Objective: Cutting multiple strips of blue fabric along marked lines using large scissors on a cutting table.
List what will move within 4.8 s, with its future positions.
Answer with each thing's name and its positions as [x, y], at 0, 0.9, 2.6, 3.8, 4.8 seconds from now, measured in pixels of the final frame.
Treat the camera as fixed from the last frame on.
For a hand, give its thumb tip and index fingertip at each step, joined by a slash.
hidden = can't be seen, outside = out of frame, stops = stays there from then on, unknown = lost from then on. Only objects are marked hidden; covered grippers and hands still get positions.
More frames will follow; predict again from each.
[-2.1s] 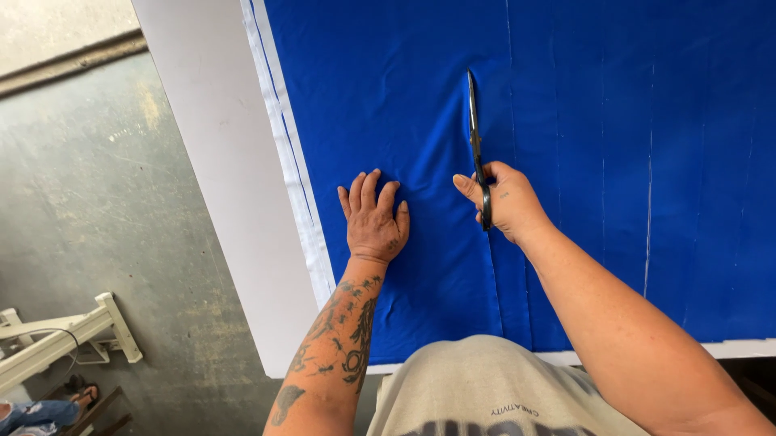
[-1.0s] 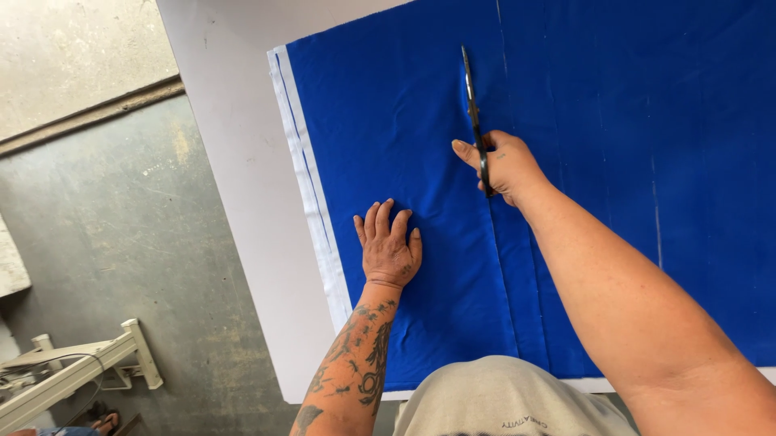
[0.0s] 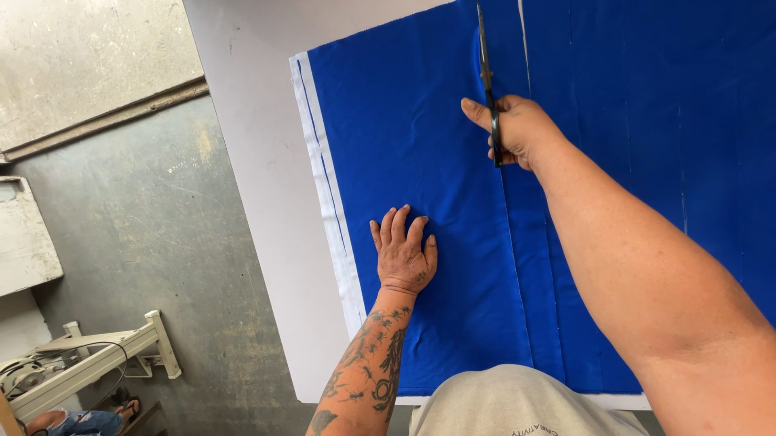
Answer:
large black-handled scissors: [487, 82] [484, 58] [575, 393] [507, 429] [507, 417]
left hand: [429, 237]/[423, 220] [432, 236]/[427, 219] [455, 266]/[444, 236] [481, 401]/[489, 372] [481, 407]/[496, 378]
right hand: [458, 99]/[482, 118] [456, 82]/[482, 94] outside/[581, 422] outside outside/[510, 430]

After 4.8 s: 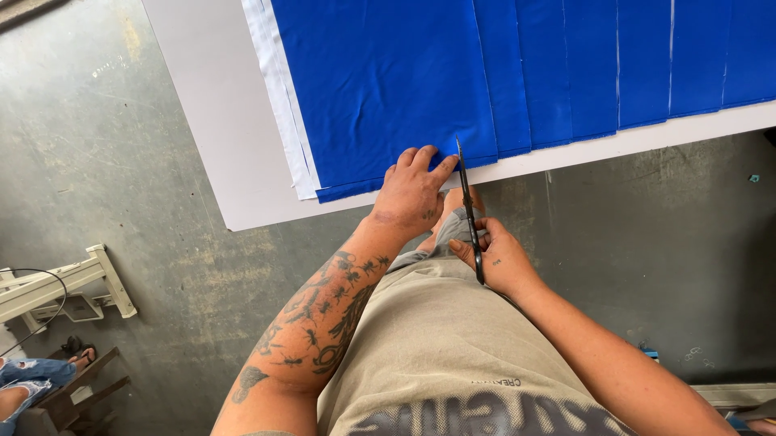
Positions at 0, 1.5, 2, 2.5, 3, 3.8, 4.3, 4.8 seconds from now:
large black-handled scissors: [468, 206] [456, 153] [452, 139] [447, 118] [443, 90] [435, 51] [430, 16] outside
left hand: [438, 193]/[454, 157] [427, 203]/[442, 185] [424, 203]/[440, 192] [423, 200]/[439, 191] [408, 165]/[420, 152] outside outside outside
right hand: [447, 243]/[472, 230] [431, 185]/[454, 185] [428, 169]/[451, 173] [426, 152]/[447, 158] [421, 123]/[443, 131] [414, 82]/[437, 94] [408, 50]/[432, 63] [394, 6]/[426, 27]

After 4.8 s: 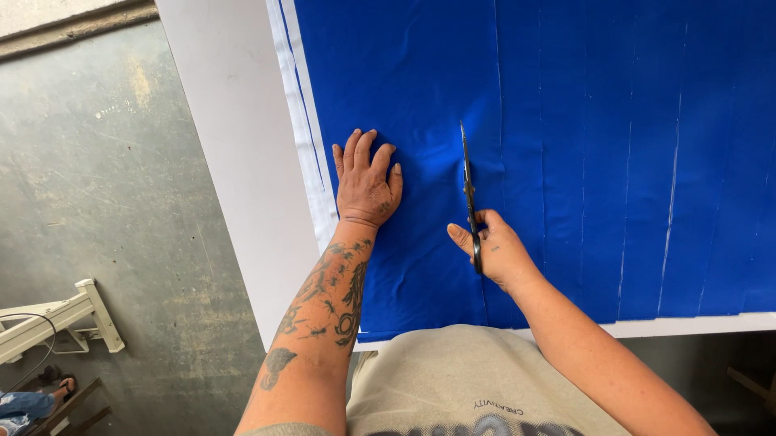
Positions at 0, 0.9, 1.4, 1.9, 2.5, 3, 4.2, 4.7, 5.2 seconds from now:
large black-handled scissors: [469, 194] [465, 164] [463, 136] [458, 98] [453, 62] [451, 38] outside outside outside
right hand: [448, 227]/[468, 226] [444, 194]/[462, 200] [442, 163]/[459, 173] [435, 123]/[455, 139] [428, 83]/[449, 106] [424, 56]/[446, 83] [415, 2]/[439, 32] outside/[439, 19] outside

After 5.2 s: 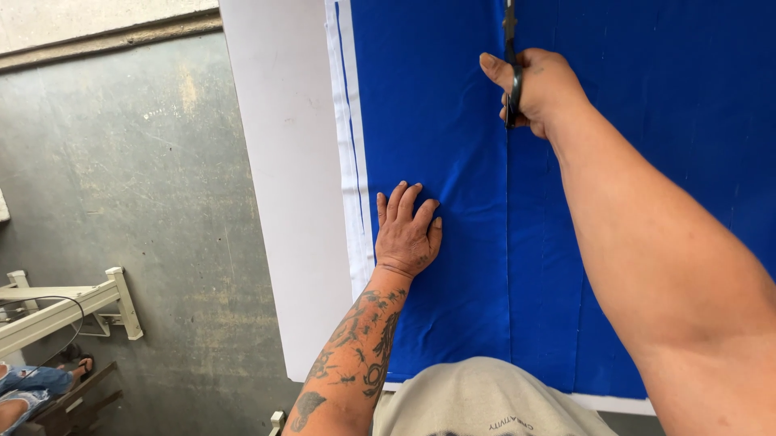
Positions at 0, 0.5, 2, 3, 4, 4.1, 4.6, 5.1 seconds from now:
large black-handled scissors: [510, 36] [542, 304] outside [482, 426] [482, 417] [483, 417] [481, 403] [482, 401]
left hand: [439, 219]/[437, 205] [446, 222]/[436, 204] [452, 394]/[455, 370] [457, 400]/[476, 373] [454, 401]/[476, 376] [454, 400]/[476, 376] [451, 397]/[473, 379] [450, 399]/[471, 385]
right hand: [481, 56]/[502, 75] [515, 358]/[533, 326] outside outside outside/[479, 430] outside/[479, 432] [459, 435]/[477, 416] [459, 431]/[475, 415]

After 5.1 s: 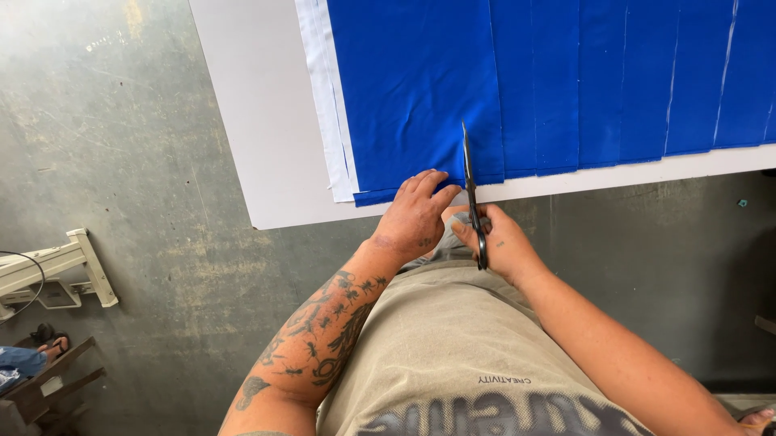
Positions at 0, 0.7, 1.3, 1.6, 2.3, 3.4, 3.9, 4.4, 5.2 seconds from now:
large black-handled scissors: [470, 190] [464, 158] [460, 133] [458, 120] [456, 91] [446, 19] outside outside outside
left hand: [436, 210]/[457, 188] [433, 215]/[449, 197] [433, 217]/[449, 200] [433, 218]/[448, 201] [433, 203]/[443, 195] outside outside stops
right hand: [447, 222]/[466, 218] [439, 187]/[460, 188] [436, 165]/[456, 171] [435, 151]/[455, 160] [432, 124]/[453, 134] [418, 45]/[445, 67] [412, 9]/[442, 38] outside/[437, 15] outside

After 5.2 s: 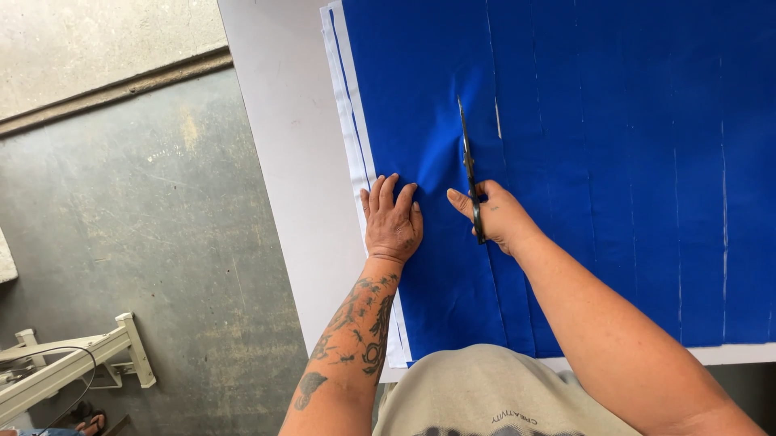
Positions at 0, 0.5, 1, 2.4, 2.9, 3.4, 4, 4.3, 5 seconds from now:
large black-handled scissors: [468, 166] [465, 140] [460, 120] [447, 53] [442, 30] outside [521, 367] [537, 420] [492, 408]
left hand: [413, 205]/[414, 186] [413, 204]/[413, 186] [413, 205]/[413, 186] [411, 205]/[411, 187] [411, 205]/[411, 188] [411, 204]/[412, 186] [421, 221]/[415, 198] [437, 348]/[436, 342] [455, 371]/[463, 346]
right hand: [446, 187]/[468, 197] [441, 158]/[462, 174] [437, 138]/[460, 154] [421, 69]/[444, 90] [414, 45]/[442, 72] [421, 7]/[441, 31] [510, 412]/[522, 379] outside/[535, 433] outside/[492, 423]

